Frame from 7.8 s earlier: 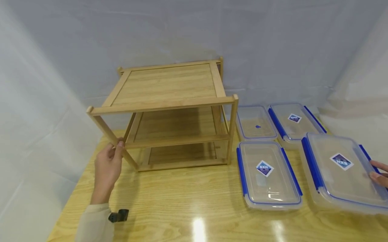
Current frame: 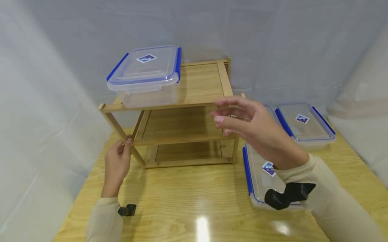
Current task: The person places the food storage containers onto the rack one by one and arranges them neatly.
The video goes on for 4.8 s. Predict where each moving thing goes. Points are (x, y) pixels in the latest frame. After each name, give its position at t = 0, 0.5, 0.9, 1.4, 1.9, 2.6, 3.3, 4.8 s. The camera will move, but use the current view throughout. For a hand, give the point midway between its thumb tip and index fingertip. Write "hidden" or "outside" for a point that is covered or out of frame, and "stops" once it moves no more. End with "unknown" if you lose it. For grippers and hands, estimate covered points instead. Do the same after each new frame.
large clear container with blue latches and diamond label: (272, 176) (272, 176) (272, 176) (272, 176) (272, 176) (276, 174) (274, 175) (283, 165)
right hand: (210, 112) (250, 143) (270, 151) (284, 158) (288, 159) (282, 162) (282, 163) (294, 153)

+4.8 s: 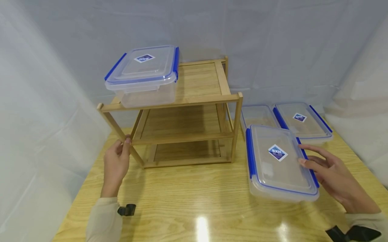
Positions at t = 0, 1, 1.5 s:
large clear container with blue latches and diamond label: (280, 163) (287, 129) (290, 111)
right hand: (292, 151) (303, 123) (304, 105)

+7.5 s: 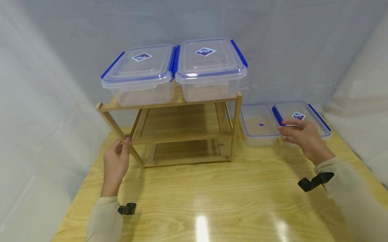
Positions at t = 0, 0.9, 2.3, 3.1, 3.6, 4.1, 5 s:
smaller clear container with blue vent plug: (259, 124) (259, 124) (250, 126) (254, 128) (266, 129) (275, 135) (279, 152)
right hand: (271, 126) (269, 130) (256, 132) (262, 133) (276, 139) (289, 150) (301, 174)

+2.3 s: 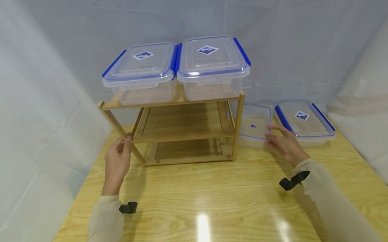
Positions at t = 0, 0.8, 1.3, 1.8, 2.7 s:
smaller clear container with blue vent plug: (253, 125) (257, 127) (269, 128) (278, 134) (282, 153)
right hand: (258, 131) (264, 133) (279, 139) (292, 151) (305, 175)

